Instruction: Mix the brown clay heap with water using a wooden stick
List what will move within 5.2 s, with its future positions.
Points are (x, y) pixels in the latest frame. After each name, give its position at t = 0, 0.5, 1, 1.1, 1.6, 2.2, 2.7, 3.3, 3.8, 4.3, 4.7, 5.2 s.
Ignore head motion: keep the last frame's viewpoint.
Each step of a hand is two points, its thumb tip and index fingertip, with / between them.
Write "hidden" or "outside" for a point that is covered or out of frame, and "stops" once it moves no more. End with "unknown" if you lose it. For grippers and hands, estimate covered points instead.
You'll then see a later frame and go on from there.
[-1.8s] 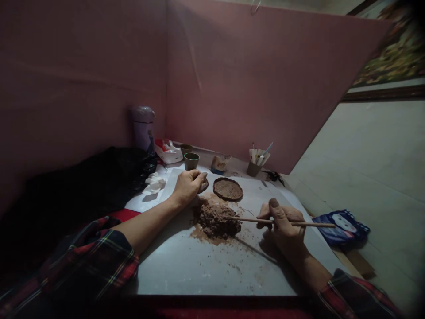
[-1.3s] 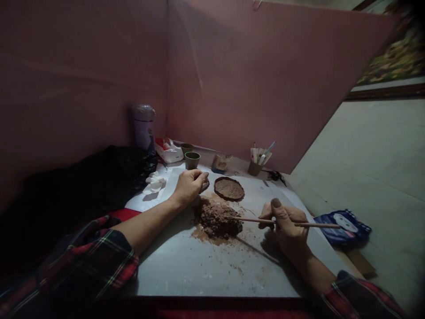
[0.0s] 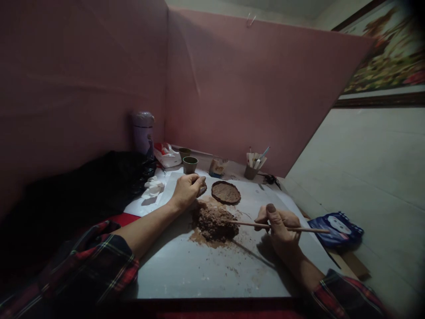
wooden stick: (276, 227) (275, 228) (276, 226) (276, 227) (275, 227) (276, 226) (272, 223) (276, 215) (276, 210) (264, 213) (269, 212) (274, 210)
right hand: (268, 207)/(257, 225) (268, 208)/(257, 226) (267, 207)/(257, 226) (267, 207)/(257, 225) (268, 206)/(257, 226) (268, 206)/(258, 225) (267, 203)/(256, 223) (269, 200)/(252, 219) (273, 195)/(261, 210) (247, 204)/(249, 214) (254, 204)/(254, 204) (262, 200)/(260, 199)

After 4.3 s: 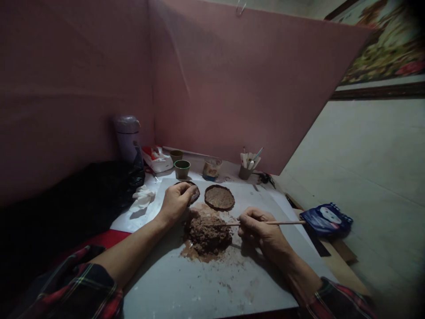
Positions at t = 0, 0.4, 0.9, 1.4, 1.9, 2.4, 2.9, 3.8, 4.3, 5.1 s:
wooden stick: (256, 223) (262, 222) (266, 221) (254, 226) (254, 239) (252, 234) (254, 235) (271, 260) (312, 257) (270, 215)
right hand: (239, 214)/(242, 223) (246, 214)/(247, 213) (254, 210)/(253, 208) (235, 221)/(237, 227) (231, 236)/(226, 232) (236, 224)/(241, 240) (237, 228)/(241, 238) (248, 250)/(246, 251) (280, 247)/(282, 246) (256, 212)/(248, 222)

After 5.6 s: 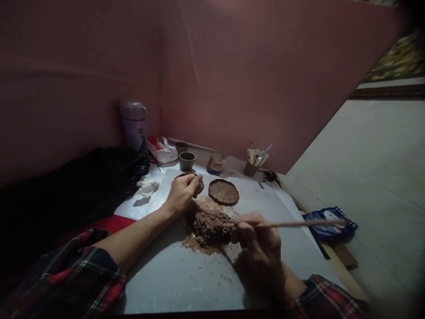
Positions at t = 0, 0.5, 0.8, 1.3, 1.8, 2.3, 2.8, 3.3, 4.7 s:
wooden stick: (278, 224) (270, 215) (268, 214) (198, 176) (189, 169) (198, 175) (203, 172) (198, 173) (189, 165)
left hand: (204, 176)/(198, 191) (223, 214)/(231, 212) (236, 225)/(239, 225) (210, 175)/(210, 183) (202, 165)/(197, 188) (203, 159)/(200, 197) (206, 152)/(203, 185) (201, 155)/(196, 189) (194, 149)/(189, 182)
right hand: (240, 223)/(235, 230) (245, 217)/(244, 216) (245, 222)/(238, 211) (256, 220)/(237, 210) (243, 219)/(231, 220) (236, 220)/(227, 224) (236, 219)/(230, 225) (236, 218)/(229, 226) (235, 220)/(232, 230)

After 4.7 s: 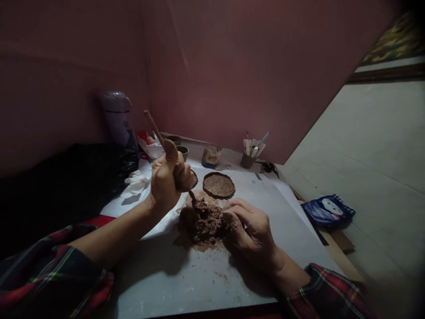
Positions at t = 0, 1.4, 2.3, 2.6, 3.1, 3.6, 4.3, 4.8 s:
wooden stick: (171, 157) (202, 167) (198, 164) (197, 165) (199, 165) (201, 165) stops
left hand: (175, 138)/(174, 176) (219, 182)/(215, 193) (211, 179)/(207, 177) (210, 175)/(201, 176) (210, 177)/(206, 177) (216, 182)/(201, 182) (216, 184)/(200, 183) (212, 187)/(204, 184)
right hand: (228, 215)/(225, 225) (226, 216)/(222, 227) (224, 216)/(222, 228) (224, 217)/(222, 230) (224, 217)/(223, 229) (229, 208)/(227, 219) stops

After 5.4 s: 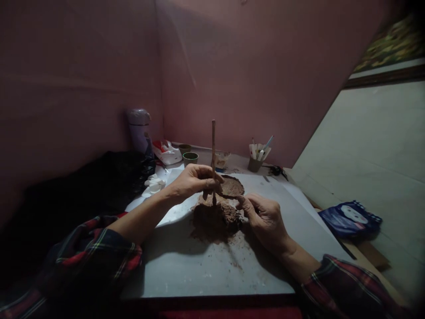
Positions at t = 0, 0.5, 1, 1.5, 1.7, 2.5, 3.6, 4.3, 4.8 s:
wooden stick: (214, 164) (208, 162) (211, 166) (203, 158) (204, 157) (199, 165) (216, 162) (214, 159) (226, 164)
left hand: (223, 183)/(220, 183) (223, 176)/(212, 178) (229, 183)/(217, 183) (220, 171)/(211, 173) (222, 170)/(213, 173) (212, 174)/(207, 174) (227, 185)/(218, 185) (226, 181)/(218, 182) (230, 189)/(224, 190)

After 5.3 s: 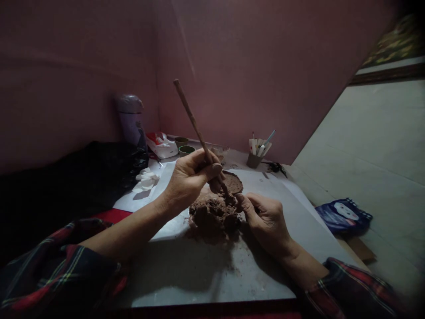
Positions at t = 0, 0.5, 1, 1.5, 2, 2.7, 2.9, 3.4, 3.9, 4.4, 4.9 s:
wooden stick: (203, 143) (202, 164) (200, 164) (201, 166) (199, 164) (196, 165) (195, 164) (192, 166) (191, 166) (195, 163) (195, 164)
left hand: (228, 167)/(218, 168) (219, 173)/(212, 176) (218, 177)/(211, 176) (214, 174)/(210, 178) (214, 174)/(211, 180) (217, 174)/(209, 184) (215, 175)/(206, 188) (211, 176)/(204, 189) (211, 172)/(199, 189) (221, 181)/(216, 182) (220, 175)/(209, 179)

